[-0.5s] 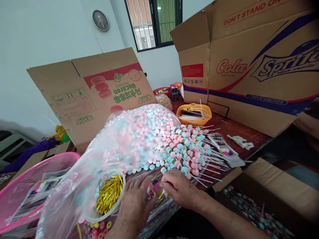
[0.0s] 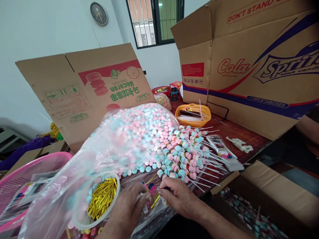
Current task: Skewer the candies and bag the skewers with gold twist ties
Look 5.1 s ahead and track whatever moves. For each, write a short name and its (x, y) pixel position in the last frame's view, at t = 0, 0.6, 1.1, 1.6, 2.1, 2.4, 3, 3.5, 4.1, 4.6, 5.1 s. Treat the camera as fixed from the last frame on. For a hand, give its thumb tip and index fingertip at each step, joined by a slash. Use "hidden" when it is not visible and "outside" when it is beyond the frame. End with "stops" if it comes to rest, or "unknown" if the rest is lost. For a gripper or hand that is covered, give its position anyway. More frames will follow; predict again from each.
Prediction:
clear printed candy wrapper: (151, 192) (145, 188) (129, 201) (132, 209) (135, 201) (136, 200) (133, 204) (128, 196) (138, 203) (136, 202) (126, 202)
pastel marshmallow skewer: hidden (185, 135) (169, 159) (171, 190) (163, 191) (164, 191) (163, 206) (164, 185) (137, 172) (149, 163) (156, 191)
left hand: (152, 197)/(150, 194) (140, 194)/(142, 202) (118, 208)/(126, 204) (122, 213)/(125, 220) (129, 195)/(124, 204) (130, 194)/(125, 203) (124, 202)/(126, 204) (118, 199)/(117, 206) (135, 209)/(134, 210) (130, 206)/(129, 214) (110, 211)/(116, 213)
right hand: (160, 193)/(165, 199) (185, 143)/(187, 150) (190, 163)/(186, 160) (194, 191)/(185, 190) (186, 198)/(183, 201) (185, 197)/(183, 204) (185, 209)/(185, 217) (186, 197)/(186, 204) (148, 196)/(152, 204) (157, 188)/(159, 198) (181, 193)/(174, 195)

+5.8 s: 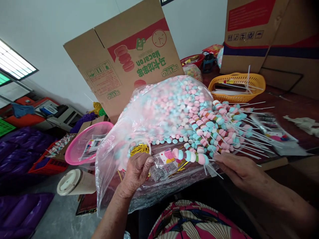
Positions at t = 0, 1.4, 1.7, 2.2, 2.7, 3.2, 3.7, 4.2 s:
clear printed candy wrapper: (161, 159) (172, 159) (167, 159) (169, 155) (173, 158) (174, 142) (156, 149) (147, 146)
pastel marshmallow skewer: (190, 157) (193, 132) (202, 130) (203, 143) (192, 159) (186, 150) (167, 159) (162, 160)
left hand: (152, 160)/(153, 165) (173, 165)/(172, 164) (164, 161)/(166, 168) (161, 161)/(165, 164) (168, 160)/(167, 163) (146, 139)/(137, 129) (155, 138)/(160, 150) (143, 133)/(147, 131)
right hand: (219, 165)/(209, 161) (182, 156)/(188, 163) (201, 153)/(202, 157) (225, 156)/(215, 151) (224, 161)/(209, 159) (195, 165)/(198, 176) (177, 169)/(184, 180) (174, 171)/(180, 181)

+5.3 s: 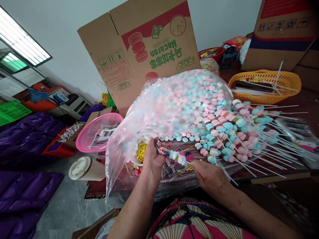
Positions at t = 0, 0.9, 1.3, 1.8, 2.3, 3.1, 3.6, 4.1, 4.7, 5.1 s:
clear printed candy wrapper: (162, 150) (165, 143) (168, 151) (163, 148) (165, 152) (168, 151) (179, 148) (173, 143) stops
pastel marshmallow skewer: (175, 157) (175, 151) (173, 156) (171, 154) (168, 154) (168, 152) (179, 149) (174, 144) stops
right hand: (195, 167)/(194, 174) (187, 160)/(191, 170) (185, 166)/(190, 175) (185, 164)/(189, 174) (182, 167)/(189, 177) (180, 168)/(184, 177) (188, 157)/(191, 166) (187, 159)/(187, 170) (186, 164)/(189, 174) (185, 162)/(188, 173)

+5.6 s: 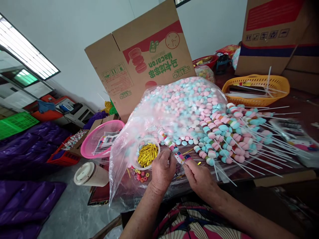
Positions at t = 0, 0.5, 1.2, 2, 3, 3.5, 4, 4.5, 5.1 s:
clear printed candy wrapper: (171, 145) (171, 146) (173, 145) (171, 146) (169, 148) (162, 153) (171, 177) (166, 197) (164, 193)
pastel marshmallow skewer: (172, 146) (172, 146) (174, 147) (172, 147) (171, 150) (164, 154) (171, 177) (166, 197) (164, 192)
gold twist tie: hidden hidden hidden hidden (182, 175) (187, 183) (193, 192) (193, 195) (193, 195)
left hand: (170, 154)/(174, 153) (177, 161)/(179, 162) (173, 153)/(174, 153) (172, 151)/(173, 150) (160, 143)/(166, 145) (178, 154)/(184, 161) (172, 174)/(171, 170) (164, 164)/(176, 176) (174, 173)/(173, 181)
right hand: (185, 166)/(185, 172) (186, 166)/(185, 173) (188, 166)/(188, 174) (192, 165)/(189, 168) (186, 164)/(187, 170) (182, 163)/(185, 172) (179, 169)/(190, 178) (165, 174)/(169, 177) (173, 170)/(166, 167)

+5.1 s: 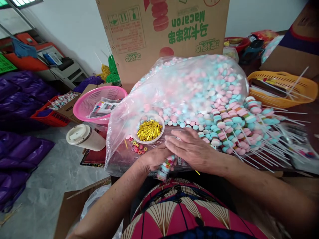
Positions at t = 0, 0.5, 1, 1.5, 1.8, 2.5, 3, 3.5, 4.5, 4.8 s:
clear printed candy wrapper: (166, 167) (173, 156) (166, 164) (165, 158) (167, 159) (168, 158) (166, 165) (176, 139) (177, 129) (187, 127)
pastel marshmallow skewer: (166, 166) (173, 156) (166, 164) (165, 158) (167, 159) (168, 158) (166, 165) (176, 139) (177, 129) (186, 128)
gold twist tie: (190, 136) (190, 136) (190, 136) (189, 129) (197, 131) (175, 144) (172, 145) (175, 158) (181, 142) (184, 154)
left hand: (179, 151)/(176, 159) (176, 159)/(177, 161) (172, 152)/(171, 154) (171, 146)/(170, 148) (173, 143)/(171, 145) (172, 147)/(171, 154) (173, 148)/(171, 140) (154, 124)/(176, 129) (177, 129)/(190, 130) (189, 142)/(193, 143)
right hand: (180, 148)/(172, 144) (188, 157)/(192, 166) (188, 157)/(189, 160) (194, 133)/(190, 133) (198, 130)/(195, 133) (176, 148)/(170, 136) (169, 148)/(176, 155) (184, 148)/(185, 154) (183, 141)/(190, 151) (181, 146)/(184, 159)

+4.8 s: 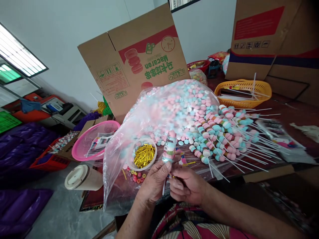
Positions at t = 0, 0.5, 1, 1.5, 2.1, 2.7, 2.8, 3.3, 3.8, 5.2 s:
clear printed candy wrapper: (169, 149) (192, 154) hidden hidden hidden hidden hidden hidden hidden hidden
pastel marshmallow skewer: (169, 150) (192, 155) hidden hidden hidden hidden hidden hidden hidden hidden
gold twist tie: (171, 175) (190, 172) hidden hidden hidden hidden hidden hidden hidden hidden
clear printed candy wrapper: hidden hidden (176, 154) (177, 158) (177, 154) (178, 154) (179, 153) (180, 153) (178, 156) (173, 160)
left hand: (172, 163)/(179, 162) (198, 180)/(196, 190) (173, 157)/(170, 148) (169, 159)/(170, 159) (178, 163)/(176, 159) (183, 165)/(182, 158) (182, 166)/(180, 157) (183, 161)/(181, 159) (179, 161)/(180, 168) (164, 163)/(167, 166)
right hand: (166, 168)/(174, 181) (183, 153)/(185, 153) (294, 186)/(289, 184) (190, 160)/(188, 163) (181, 158)/(180, 161) (184, 157)/(185, 160) (184, 157)/(186, 162) (186, 155)/(188, 160) (186, 155)/(185, 156) (228, 154)/(217, 157)

